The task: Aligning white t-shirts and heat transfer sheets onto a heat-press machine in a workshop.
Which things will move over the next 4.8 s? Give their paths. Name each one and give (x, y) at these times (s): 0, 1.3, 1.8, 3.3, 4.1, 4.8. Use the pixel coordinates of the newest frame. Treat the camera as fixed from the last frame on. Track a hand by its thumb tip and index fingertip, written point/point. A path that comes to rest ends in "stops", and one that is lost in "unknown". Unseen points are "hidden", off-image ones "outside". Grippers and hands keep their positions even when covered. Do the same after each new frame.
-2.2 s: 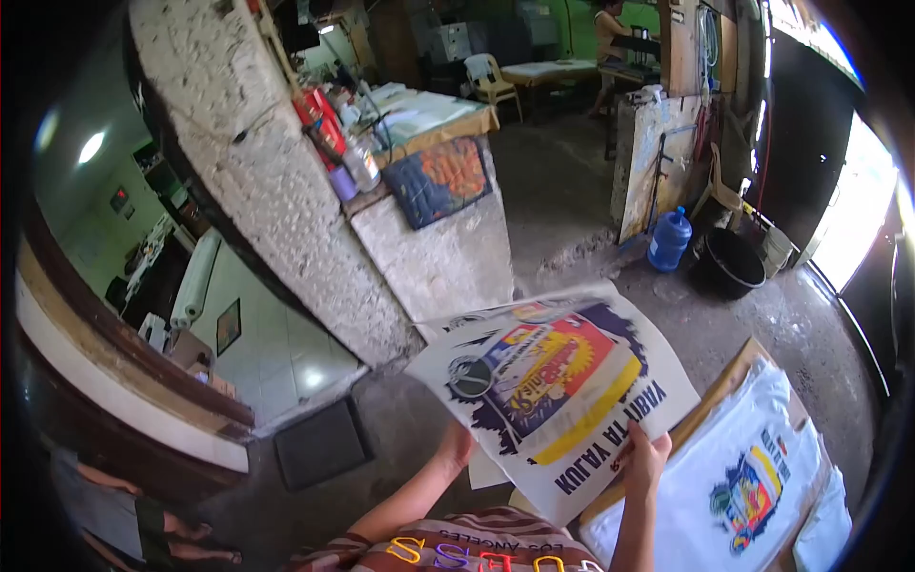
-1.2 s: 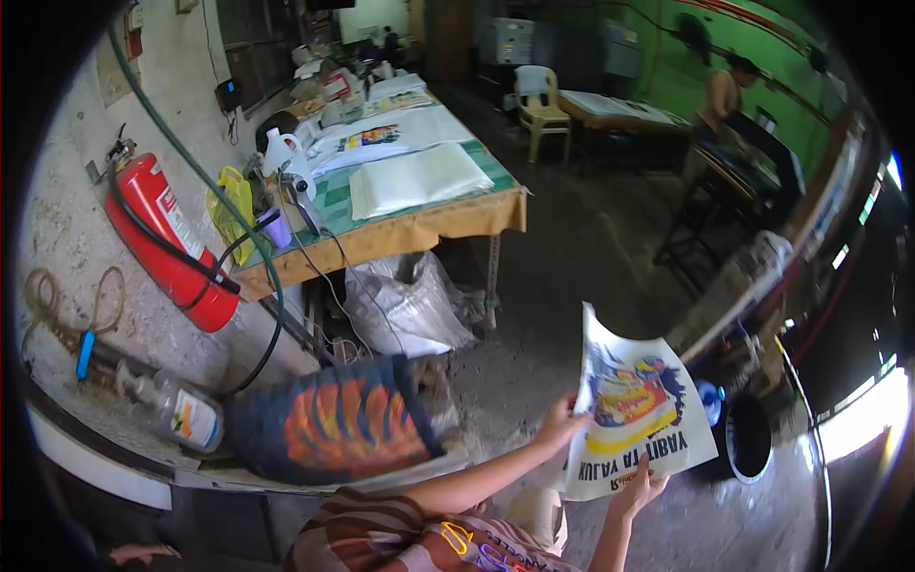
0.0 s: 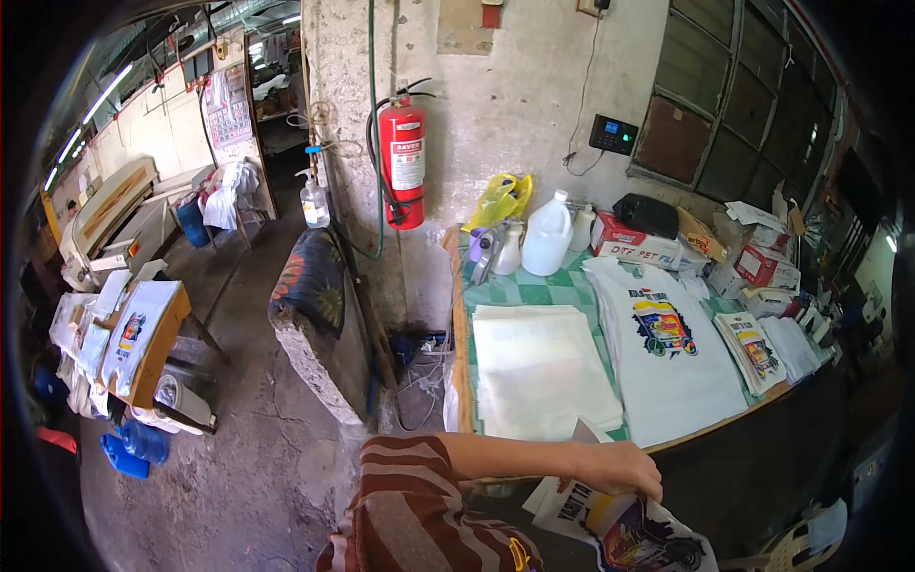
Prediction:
bunch of colorful printed transfer sheets: (629, 526) (737, 386) (736, 346) (768, 352) hidden hidden
left hand: (641, 497)/(650, 502) (695, 380)/(686, 370) (698, 357)/(687, 347) (733, 387)/(729, 370) (675, 559)/(667, 560) (564, 528)/(552, 525)
right hand: outside (765, 424)/(766, 416) (760, 391)/(757, 395) (754, 393)/(753, 399) (719, 522)/(715, 525) (576, 442)/(571, 448)

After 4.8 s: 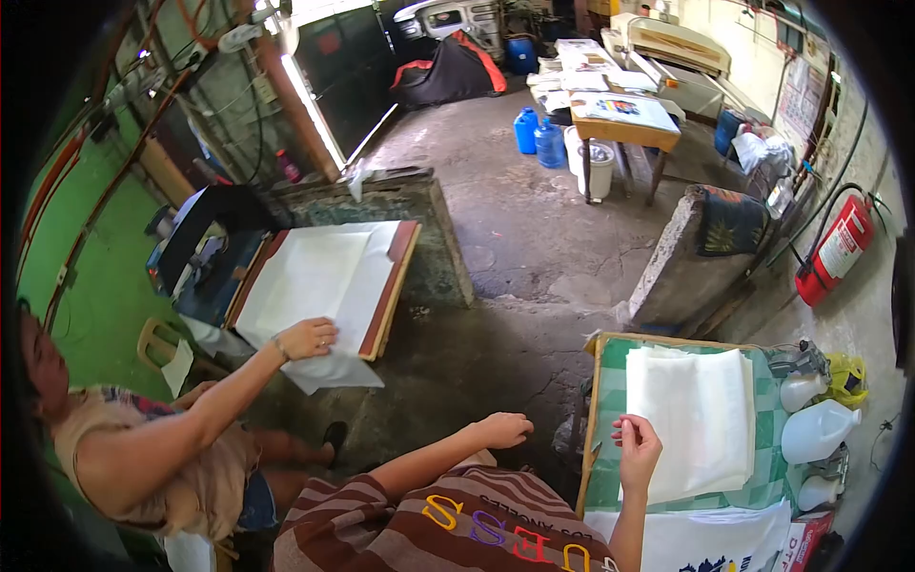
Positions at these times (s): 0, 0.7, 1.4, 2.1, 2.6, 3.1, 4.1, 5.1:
left hand: (520, 439)/(527, 432) (471, 333)/(473, 335) (489, 276)/(490, 277) (582, 245)/(582, 249) (594, 224)/(594, 228) (637, 207)/(637, 211) (667, 188)/(665, 191) (698, 167)/(696, 170)
right hand: (626, 422)/(620, 420) (518, 243)/(493, 209) (587, 136)/(554, 131) (638, 178)/(636, 180) (653, 183)/(654, 188) (676, 178)/(674, 183) (711, 174)/(708, 179) (735, 150)/(733, 152)

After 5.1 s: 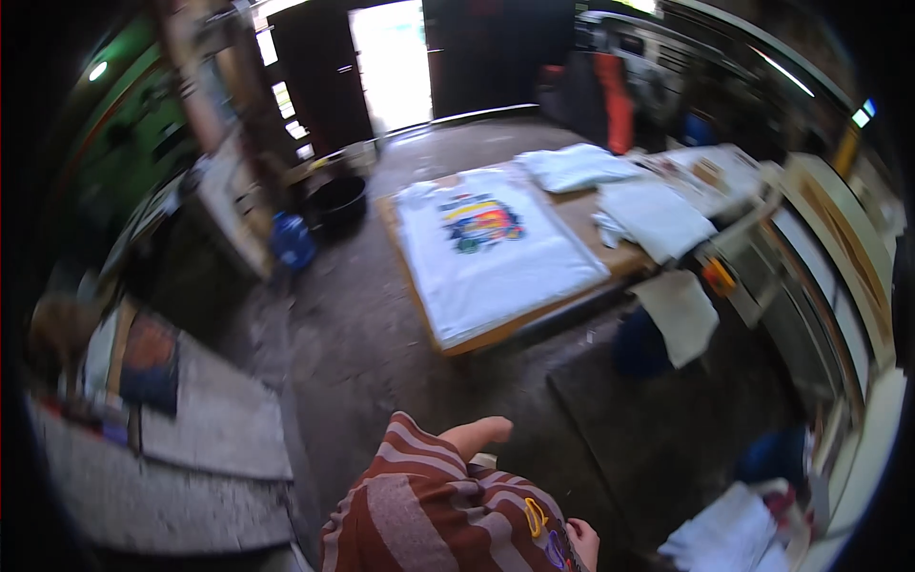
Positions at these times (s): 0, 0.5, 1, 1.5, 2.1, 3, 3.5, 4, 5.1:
white printed t-shirt panel: hidden hidden hidden (807, 294) (807, 294) (803, 269) (800, 278) (792, 280) (765, 296)
left hand: (506, 439)/(502, 439) (454, 479)/(452, 477) (450, 500)/(446, 498) (491, 475)/(492, 473) (574, 446)/(579, 445) (739, 245)/(735, 245) (738, 249)/(736, 248) (714, 255)/(709, 255) (730, 257)/(722, 253)
right hand: (570, 526)/(572, 521) (583, 479)/(585, 470) (570, 506)/(571, 495) (583, 536)/(582, 529) (595, 552)/(597, 547) (715, 448)/(714, 450) (722, 461)/(721, 465) (817, 383)/(816, 385) (794, 391)/(795, 394)

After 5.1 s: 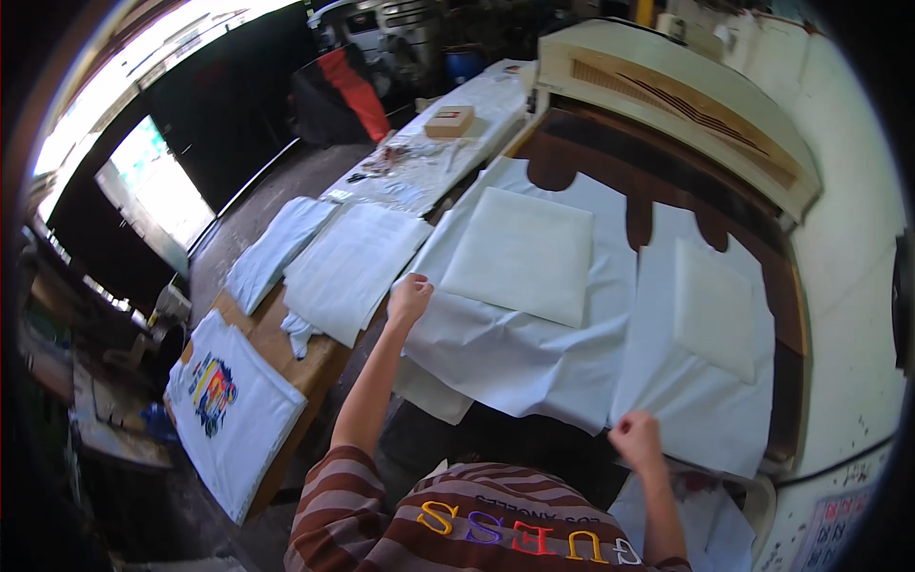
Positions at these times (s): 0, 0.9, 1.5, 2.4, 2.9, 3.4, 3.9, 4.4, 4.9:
white printed t-shirt panel: (518, 300) (506, 285) stops
white printed t-shirt panel: (701, 343) (680, 359) stops
off-white transfer paper sheet: (523, 255) (505, 301) (443, 299) (438, 394) (343, 473) (354, 424) (394, 366) (404, 365) (420, 389)
off-white transfer paper sheet: (713, 309) (694, 337) (503, 337) (432, 406) (329, 479) (345, 425) (392, 364) (405, 365) (422, 391)
left hand: (426, 287)/(419, 282) (433, 354)/(434, 345) (454, 378)/(454, 386) (441, 459)/(450, 463) (326, 487)/(349, 484) (335, 425)/(342, 418) (387, 383)/(385, 382) (388, 392)/(383, 391) (377, 476)/(382, 473)
right hand: (617, 428)/(623, 428) (655, 378)/(657, 375) (472, 398)/(472, 394) (496, 433)/(489, 420) (367, 493)/(370, 472) (440, 453)/(445, 431) (484, 410)/(491, 402) (492, 403)/(505, 390) (480, 487)/(490, 479)

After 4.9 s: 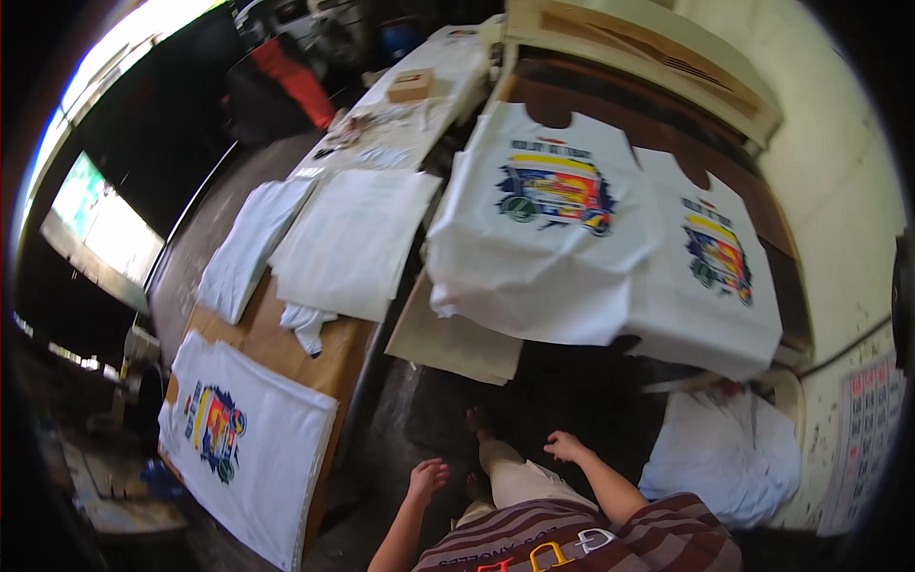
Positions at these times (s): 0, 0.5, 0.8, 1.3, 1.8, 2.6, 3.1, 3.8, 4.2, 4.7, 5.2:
white printed t-shirt panel: (708, 265) (708, 265) (708, 277) (724, 280) (697, 146) (563, 231) (571, 235) (389, 549) outside outside (213, 568)
left hand: (436, 465)/(440, 460) (532, 417)/(532, 404) (624, 362)/(615, 351) (633, 336)/(627, 344) (508, 95)/(498, 86) (443, 302)/(448, 307) (383, 311)/(390, 311) unknown
right hand: (545, 445)/(551, 435) (703, 402)/(683, 400) (744, 384)/(723, 373) (781, 368)/(780, 369) (790, 261)/(787, 266) (662, 352)/(658, 351) (711, 311)/(706, 314) (504, 73)/(480, 78) (149, 175)/(147, 179) (51, 252)/(59, 248) (66, 286)/(69, 267)

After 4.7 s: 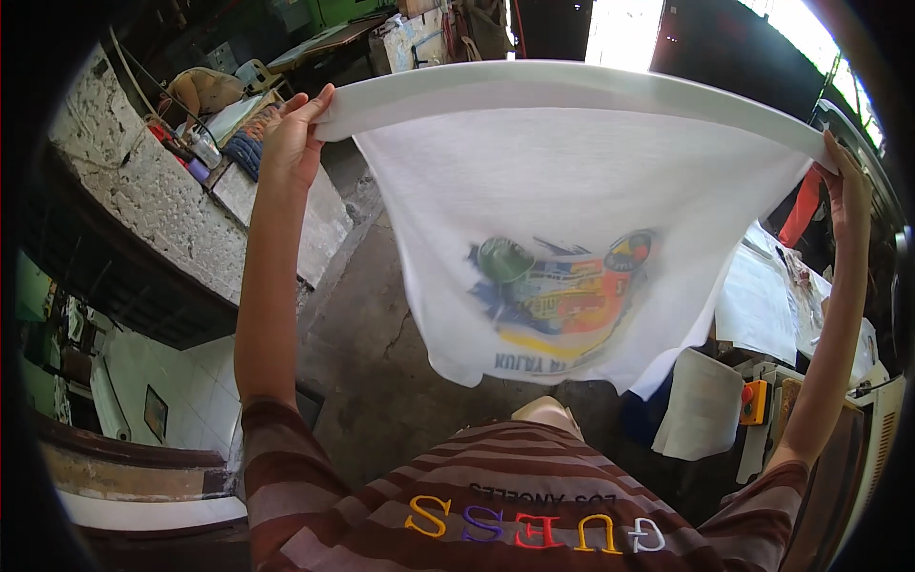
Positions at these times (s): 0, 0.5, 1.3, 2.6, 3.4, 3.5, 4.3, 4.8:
white printed t-shirt panel: (565, 236) (575, 169) (608, 69) (584, 202) (571, 229) (568, 221) (644, 267) hidden
left hand: (326, 90)/(308, 90) (370, 33)/(360, 30) (481, 34)/(472, 31) (500, 170)/(500, 170) (523, 146)/(514, 151) (523, 153)/(516, 157) (597, 396)/(609, 406) (609, 467)/(611, 475)
right hand: (834, 141)/(825, 135) (787, 112)/(789, 111) (737, 112)/(741, 109) (666, 331)/(671, 325) (604, 387)/(603, 385) (601, 389)/(601, 388) (474, 513)/(476, 513) outside

